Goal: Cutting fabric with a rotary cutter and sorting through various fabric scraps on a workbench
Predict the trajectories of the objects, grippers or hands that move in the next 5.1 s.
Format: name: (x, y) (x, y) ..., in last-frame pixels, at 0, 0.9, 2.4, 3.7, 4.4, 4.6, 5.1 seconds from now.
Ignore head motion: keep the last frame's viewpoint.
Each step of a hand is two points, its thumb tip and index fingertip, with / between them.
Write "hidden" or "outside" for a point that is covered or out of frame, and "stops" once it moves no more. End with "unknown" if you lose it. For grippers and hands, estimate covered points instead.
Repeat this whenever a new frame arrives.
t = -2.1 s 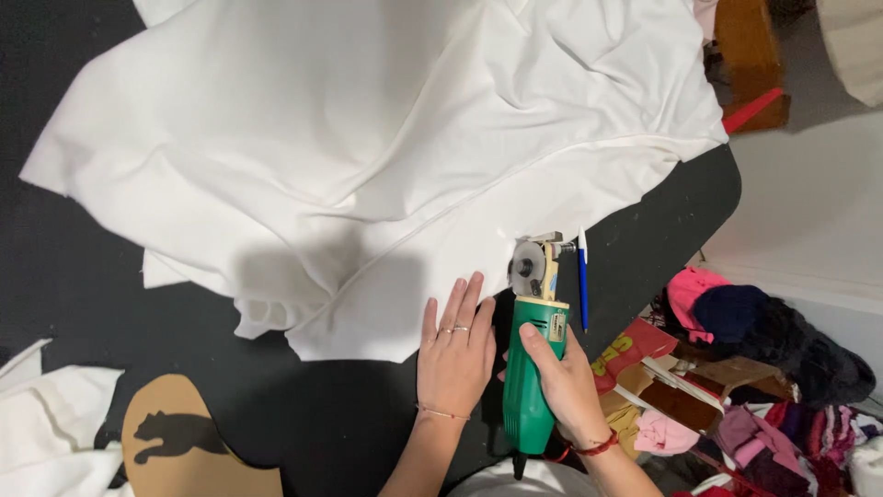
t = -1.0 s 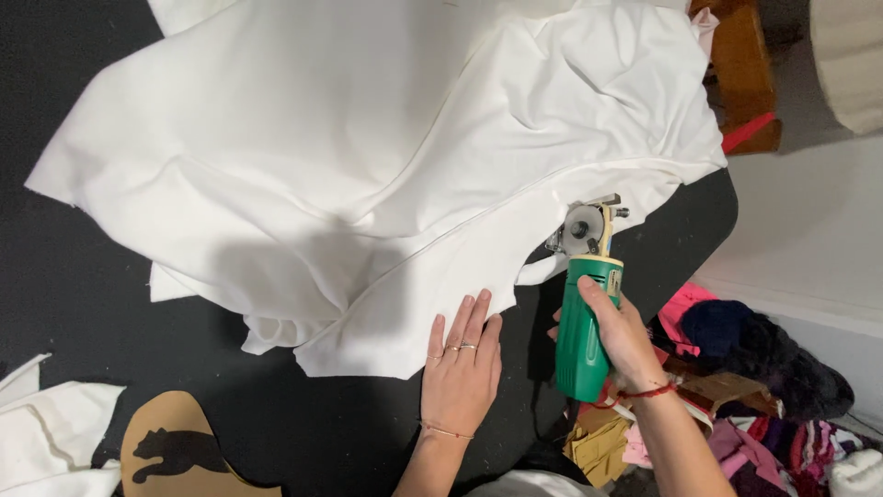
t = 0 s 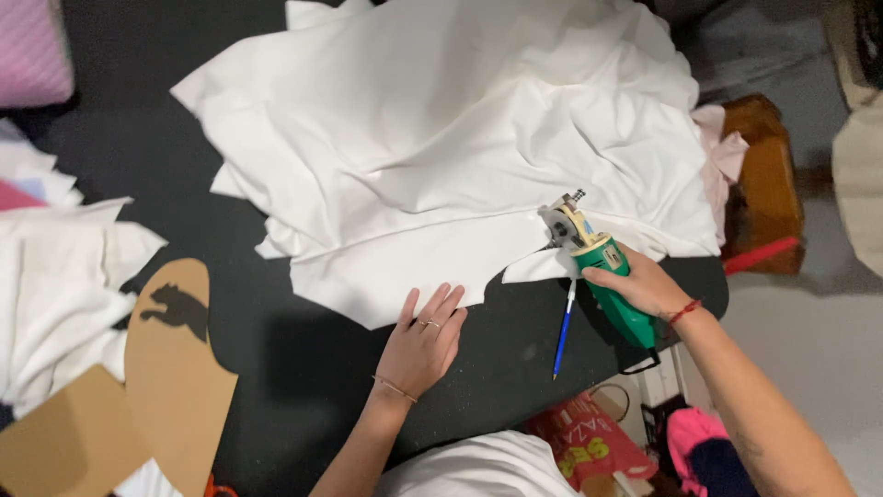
green electric rotary cutter: (604, 273) (608, 228) (470, 224) (340, 345) (616, 325) (634, 348) (616, 316)
white fabric offcut strip: hidden hidden hidden hidden (329, 297) (329, 297) (349, 283)
left hand: (457, 331)/(465, 310) (466, 337)/(472, 321) (452, 339)/(457, 313) (447, 340)/(448, 314) (421, 431)/(417, 430) (431, 261)/(419, 232) (454, 268)/(437, 272)
right hand: (578, 273)/(592, 254) (597, 251)/(595, 219) (505, 236)/(473, 196) (417, 308)/(393, 272) (621, 318)/(601, 299) (618, 338)/(610, 333) (586, 310)/(586, 302)

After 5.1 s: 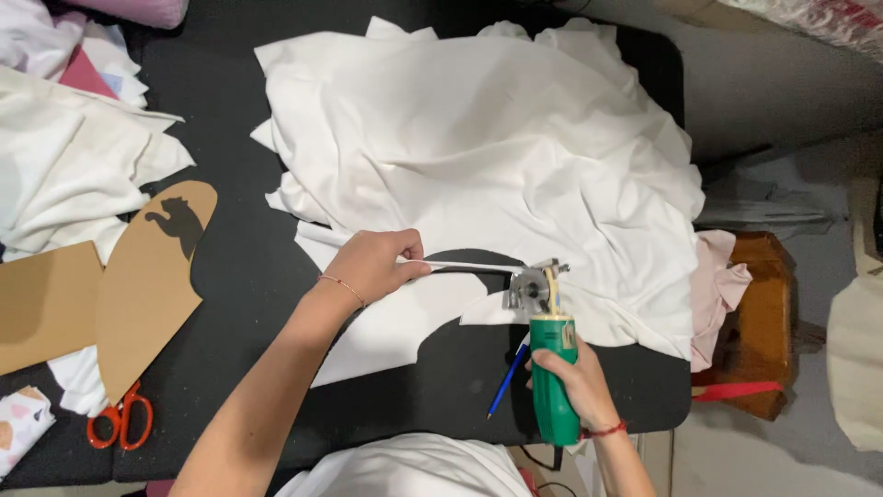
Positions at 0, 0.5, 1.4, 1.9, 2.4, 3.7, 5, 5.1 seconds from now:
green electric rotary cutter: (550, 352) (537, 343) (572, 341) hidden hidden (589, 388) stops
white fabric offcut strip: (331, 248) (280, 337) (227, 491) outside hidden hidden hidden hidden
thin bright white fabric piece: (79, 381) (79, 381) (79, 381) (79, 381) (79, 381) outside (397, 327) (398, 328)
left hand: (427, 269)/(411, 268) (335, 374)/(317, 377) (192, 494)/outside outside outside outside (329, 380)/(333, 345) (331, 376)/(330, 349)
right hand: (536, 355)/(539, 349) (506, 361)/(512, 332) (520, 393)/(568, 365) unknown

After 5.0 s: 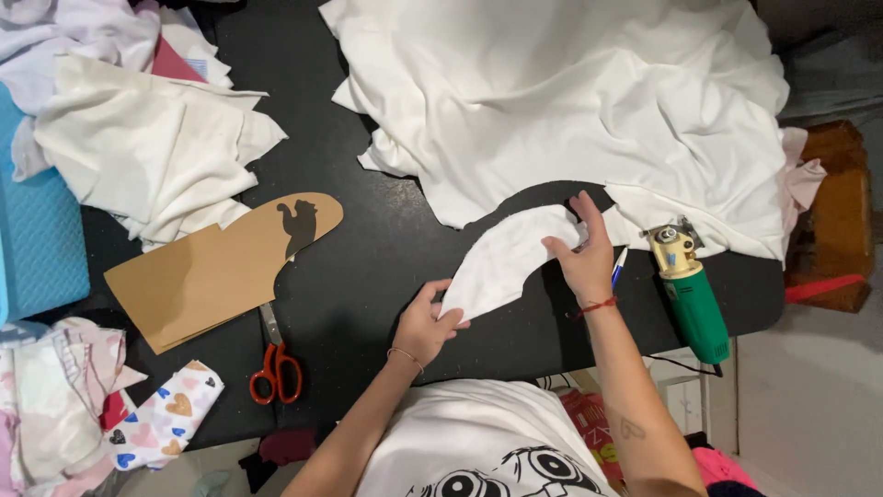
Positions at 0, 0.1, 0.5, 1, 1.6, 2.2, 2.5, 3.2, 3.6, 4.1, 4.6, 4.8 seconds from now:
curved white fabric piece: (506, 257) (509, 258) (509, 258) (475, 287) (269, 438) outside outside stops
cream fabric remnant: (152, 145) (152, 145) (152, 145) (152, 145) (152, 145) (152, 145) (152, 145) (152, 145) (152, 145) (144, 118) (249, 131) (291, 152)
left hand: (458, 312)/(450, 283) (461, 309)/(450, 286) (455, 312)/(447, 291) (388, 333)/(380, 309) (218, 486)/(191, 395) outside outside outside (117, 477)/(122, 467) (94, 416)/(107, 403) (60, 294)/(73, 268) (54, 188)/(31, 153)
right hand: (545, 239)/(584, 193) (549, 235)/(587, 191) (552, 232)/(583, 196) (511, 249)/(515, 251) (225, 452)/(234, 439) outside outside (110, 351)/(109, 336) (33, 243)/(66, 194) (153, 161)/(125, 124) (243, 152)/(247, 130) (288, 162)/(291, 134)

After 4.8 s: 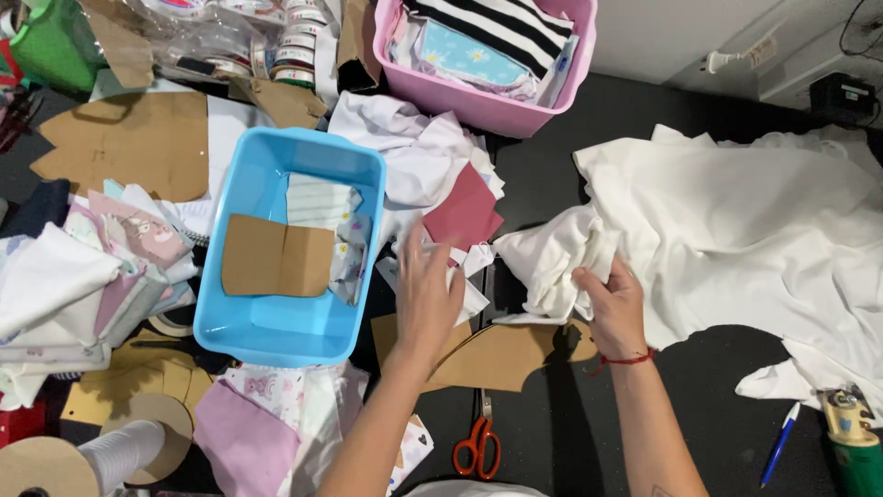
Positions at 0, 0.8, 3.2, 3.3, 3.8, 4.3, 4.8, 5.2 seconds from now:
cream fabric remnant: (555, 260) (551, 252) (551, 252) (551, 252) (607, 299) (663, 478) (792, 460) outside
pale lavender-white cloth: (407, 155) (617, 331) outside outside stops
left hand: (458, 270)/(455, 244) outside (584, 380)/(587, 360) (582, 328)/(581, 301) (603, 323)/(598, 307) (601, 433)/(581, 422) outside (572, 472)/(585, 446)
right hand: (578, 274)/(587, 254) (675, 283)/(631, 280) outside (861, 417)/outside (624, 344)/(682, 299) (709, 493)/(689, 459) (758, 463)/(744, 447) outside

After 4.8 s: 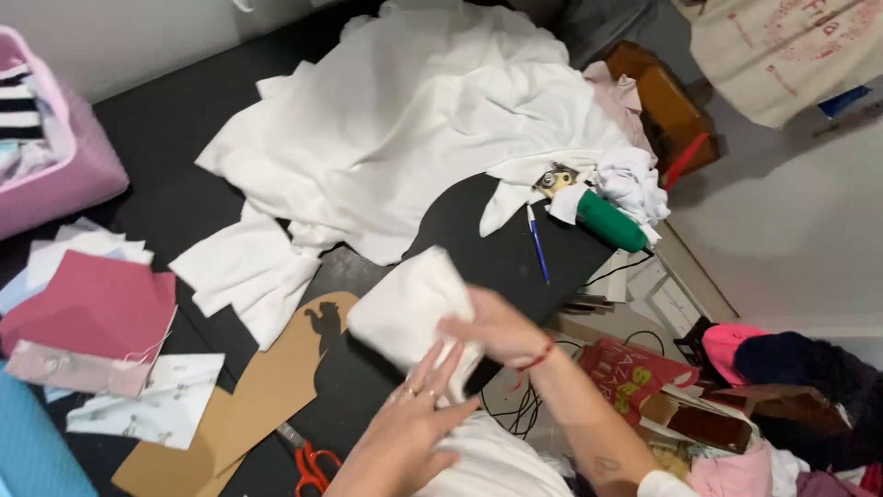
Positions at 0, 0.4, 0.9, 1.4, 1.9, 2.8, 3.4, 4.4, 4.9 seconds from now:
cream fabric remnant: (418, 315) (754, 124) (605, 216) stops
tapered white fabric piece: (273, 304) (273, 304) (273, 304) (244, 307) (265, 371) (302, 334) stops
stack of pink and blue fabric squares: (90, 311) (90, 311) (90, 311) (90, 311) (72, 315) outside (257, 409) (220, 455) (256, 455)
plain light blue fabric square: hidden hidden hidden hidden hidden hidden (340, 363) (368, 353) (433, 303)
cream fabric square: hidden hidden hidden hidden hidden hidden hidden (309, 403) (331, 386)
left hand: (458, 449)/(471, 384) (346, 451)/(352, 414) (308, 439)/(317, 407) (229, 452)/(223, 420) (98, 349)/(13, 393) (70, 309)/(30, 314) (285, 434)/(292, 425) (295, 430)/(278, 422) (304, 417)/(287, 427)
right hand: (451, 316)/(447, 307) (704, 170)/(698, 134) (415, 258)/(403, 251) (277, 307)/(258, 305) (284, 389)/(268, 382) (268, 392)/(252, 379) (343, 341)/(333, 332) (404, 332)/(404, 326) (455, 285)/(458, 274)

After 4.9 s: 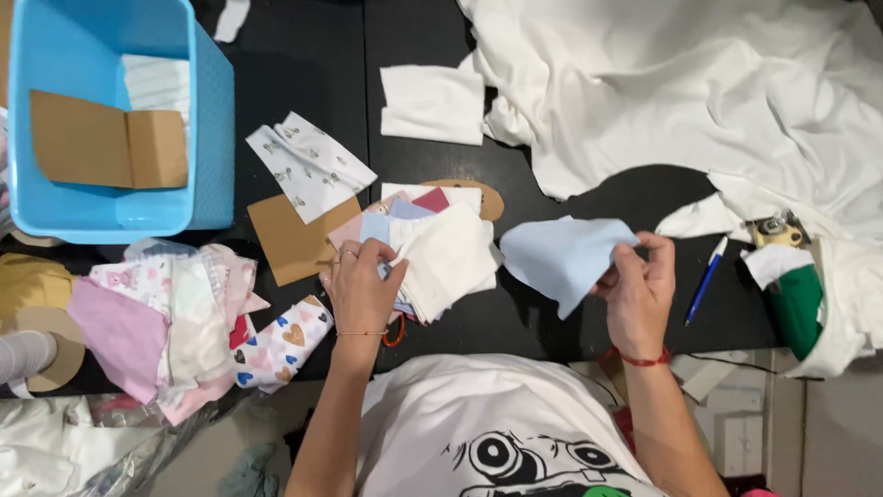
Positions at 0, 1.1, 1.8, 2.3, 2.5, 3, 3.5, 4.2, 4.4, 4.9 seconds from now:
plain light blue fabric square: (568, 258) (620, 206) (558, 217) stops
cream fabric square: (441, 260) (341, 254) (338, 257) (350, 258) (403, 299) (392, 315) stops
white fabric square: (483, 269) (483, 269) (441, 258) (554, 261) (563, 257) stops
blue bunny-print fabric square: hidden (416, 259) (416, 259) (416, 259) (416, 259) (416, 259) (416, 257) (445, 248) (475, 241) (590, 249)
left hand: (408, 266)/(391, 264) (294, 288)/(293, 273) (285, 287)/(282, 263) (302, 278)/(304, 265) (359, 288)/(363, 276) (342, 285)/(333, 272) (385, 292)/(356, 291) (394, 293)/(376, 304) (445, 284)/(432, 289) (545, 313)/(542, 281)
right hand: (622, 252)/(633, 245) (619, 251)/(607, 236) (480, 276)/(474, 271) (588, 292)/(582, 290) (573, 296)/(563, 291) (456, 287)/(447, 278) (493, 296)/(482, 288) (588, 284)/(610, 293) (597, 287)/(613, 284) (611, 262)/(622, 256)

